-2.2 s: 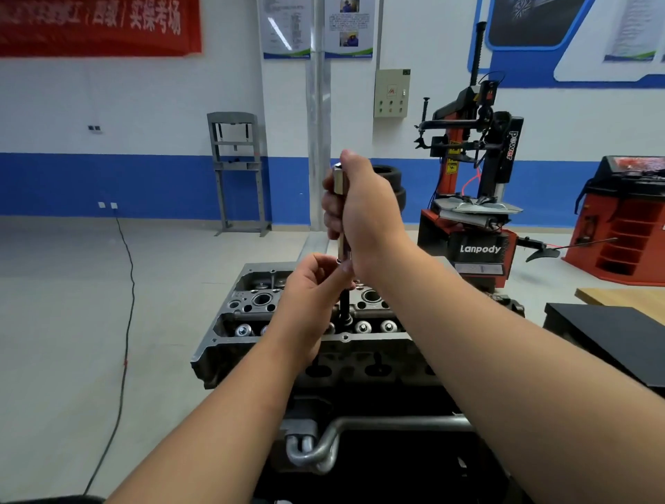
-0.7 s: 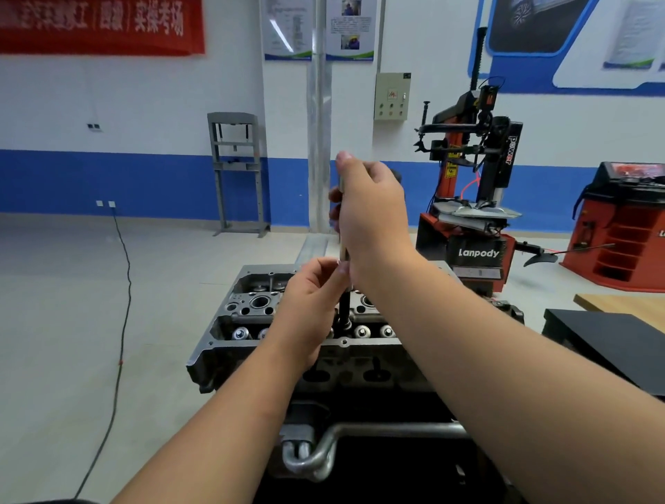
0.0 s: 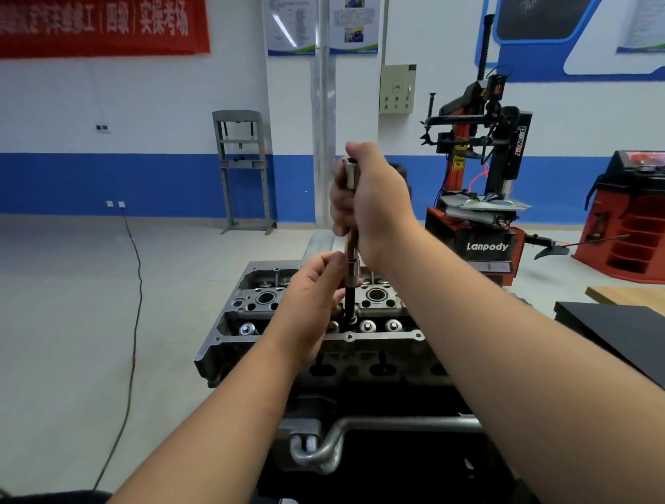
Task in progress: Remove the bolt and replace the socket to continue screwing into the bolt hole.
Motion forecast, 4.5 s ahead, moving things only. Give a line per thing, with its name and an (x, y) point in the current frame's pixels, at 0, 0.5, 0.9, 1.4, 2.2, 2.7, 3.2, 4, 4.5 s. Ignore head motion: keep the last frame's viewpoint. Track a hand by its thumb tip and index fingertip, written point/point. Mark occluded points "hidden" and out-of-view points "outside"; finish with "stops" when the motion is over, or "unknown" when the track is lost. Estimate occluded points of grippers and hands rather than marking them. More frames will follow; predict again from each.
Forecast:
left hand: (348, 254)/(357, 266) (363, 257)/(354, 264) (364, 263)/(354, 265) (363, 262)/(354, 266) (349, 254)/(355, 260) (347, 252)/(359, 259) (361, 255)/(358, 260) (349, 255)/(366, 269) (346, 255)/(366, 263)
right hand: (338, 155)/(338, 185) (335, 160)/(332, 184) (340, 163)/(334, 181) (337, 153)/(327, 181) (337, 143)/(347, 180) (335, 145)/(344, 191) (339, 147)/(332, 183) (319, 161)/(327, 188) (325, 159)/(334, 187)

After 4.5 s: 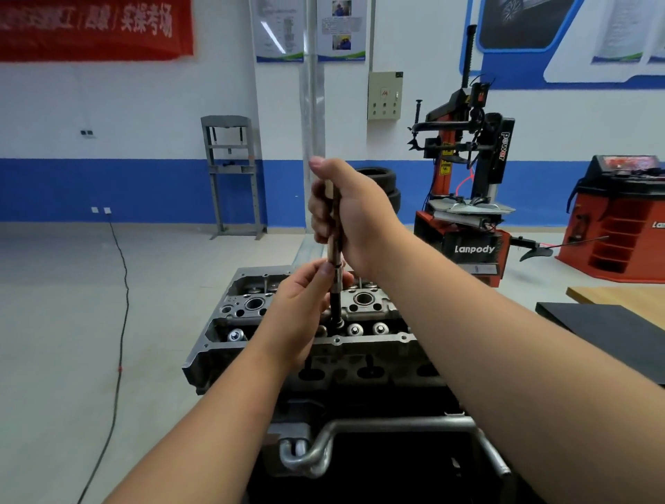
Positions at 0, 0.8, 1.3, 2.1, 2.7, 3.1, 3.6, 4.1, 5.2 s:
left hand: (333, 260)/(352, 268) (346, 261)/(343, 269) (347, 265)/(341, 270) (332, 258)/(349, 270) (352, 266)/(336, 270) (336, 261)/(346, 268) (340, 257)/(349, 268) (336, 259)/(348, 269) (342, 265)/(339, 266)
right hand: (311, 168)/(320, 195) (317, 173)/(312, 198) (320, 167)/(321, 189) (306, 167)/(311, 196) (319, 171)/(311, 191) (311, 162)/(313, 183) (317, 149)/(319, 178) (325, 148)/(320, 177) (336, 150)/(315, 188)

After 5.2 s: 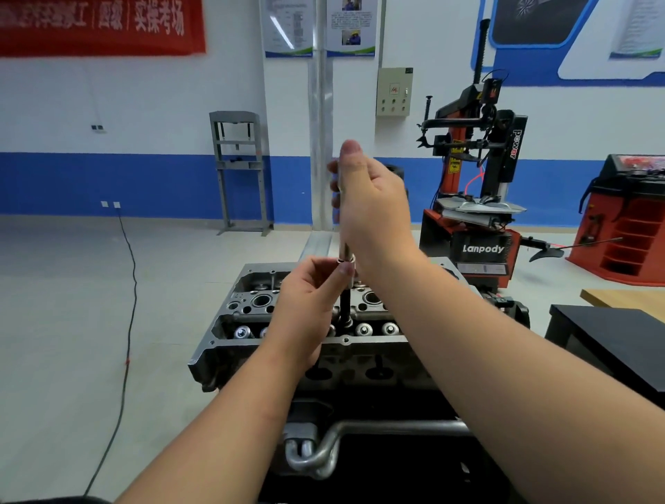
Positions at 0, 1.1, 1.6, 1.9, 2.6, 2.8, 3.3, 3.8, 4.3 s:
chrome socket extension with black bit: (345, 249) (344, 297) (343, 248) (345, 246) (344, 249) (340, 258) (341, 255) (346, 304) (348, 305)
right hand: (349, 143)/(326, 183) (330, 158)/(317, 182) (326, 152)/(319, 179) (326, 139)/(332, 189) (319, 158)/(325, 188) (337, 160)/(325, 188) (334, 160)/(321, 178) (334, 161)/(328, 188) (344, 156)/(334, 185)

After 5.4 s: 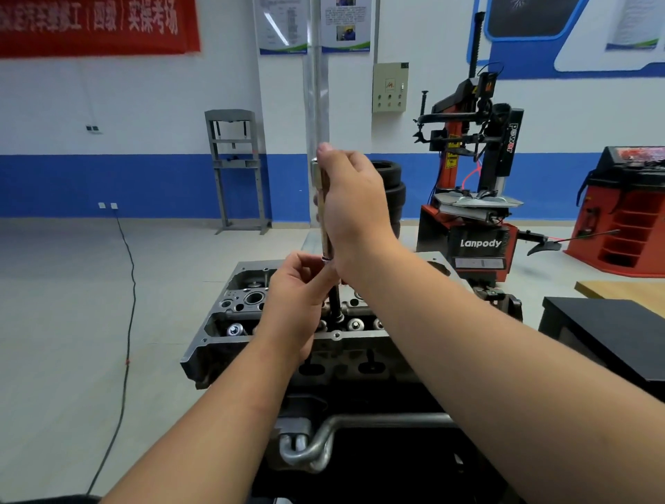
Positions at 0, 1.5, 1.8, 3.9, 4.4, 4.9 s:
chrome socket extension with black bit: (326, 240) (266, 208) (241, 257) hidden (212, 243) (252, 250)
left hand: (351, 259)/(334, 266) (294, 221)/(298, 231) (275, 253)/(281, 264) unknown
right hand: (321, 151)/(312, 179) (321, 319)/(338, 306) (332, 315)/(339, 308) outside (377, 306)/(387, 308) (287, 273)/(302, 285)

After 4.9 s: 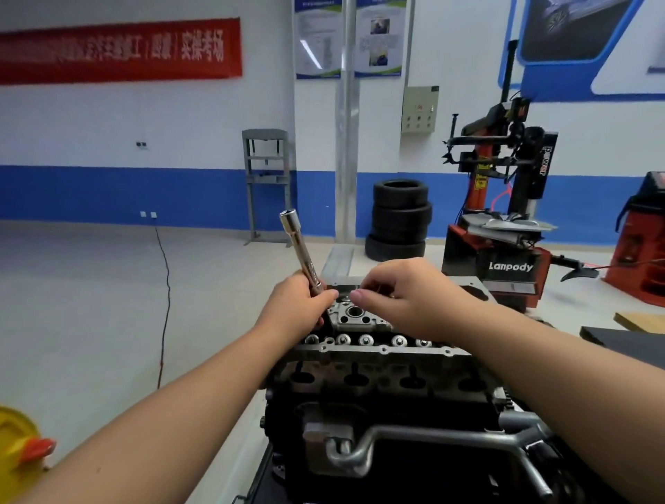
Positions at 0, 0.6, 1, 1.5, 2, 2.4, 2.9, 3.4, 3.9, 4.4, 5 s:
chrome socket extension with black bit: (309, 268) (322, 274) (325, 276) (315, 272) (316, 267) (327, 270) (323, 266) stops
left hand: (332, 290)/(324, 292) (342, 295)/(320, 305) (327, 283)/(343, 289) (338, 286)/(327, 288) (324, 284)/(325, 284) (317, 281)/(332, 289) (327, 284)/(334, 280) (329, 285)/(331, 276) (332, 286)/(331, 281) (332, 284)/(330, 284) (323, 282)/(328, 284)
right hand: (349, 292)/(360, 303) (303, 200)/(295, 229) (305, 214)/(316, 232) (290, 224)/(297, 219) (308, 253)/(313, 259) (310, 262)/(324, 263) (305, 267)/(316, 267) (304, 267)/(316, 270) (308, 262)/(316, 267) stops

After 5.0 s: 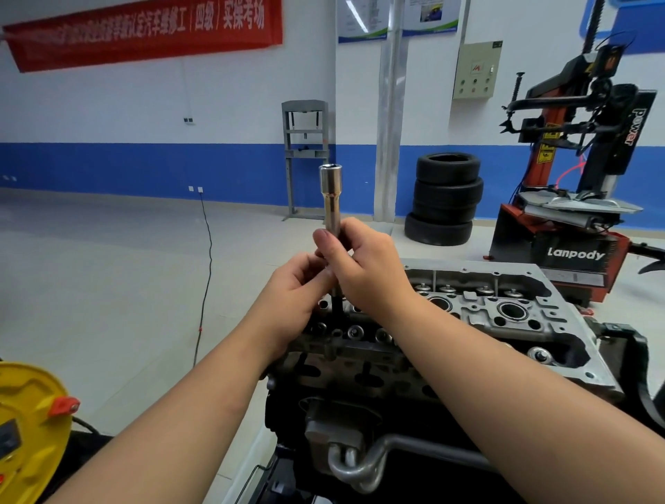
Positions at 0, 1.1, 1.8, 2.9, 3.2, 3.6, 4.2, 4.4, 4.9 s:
left hand: (332, 262)/(341, 265) (329, 261)/(351, 262) (335, 264)/(344, 260) (330, 262)/(347, 262) (339, 264)/(345, 258) (336, 263)/(344, 256) (328, 258)/(351, 258) (341, 263)/(348, 250) (339, 263)/(345, 259)

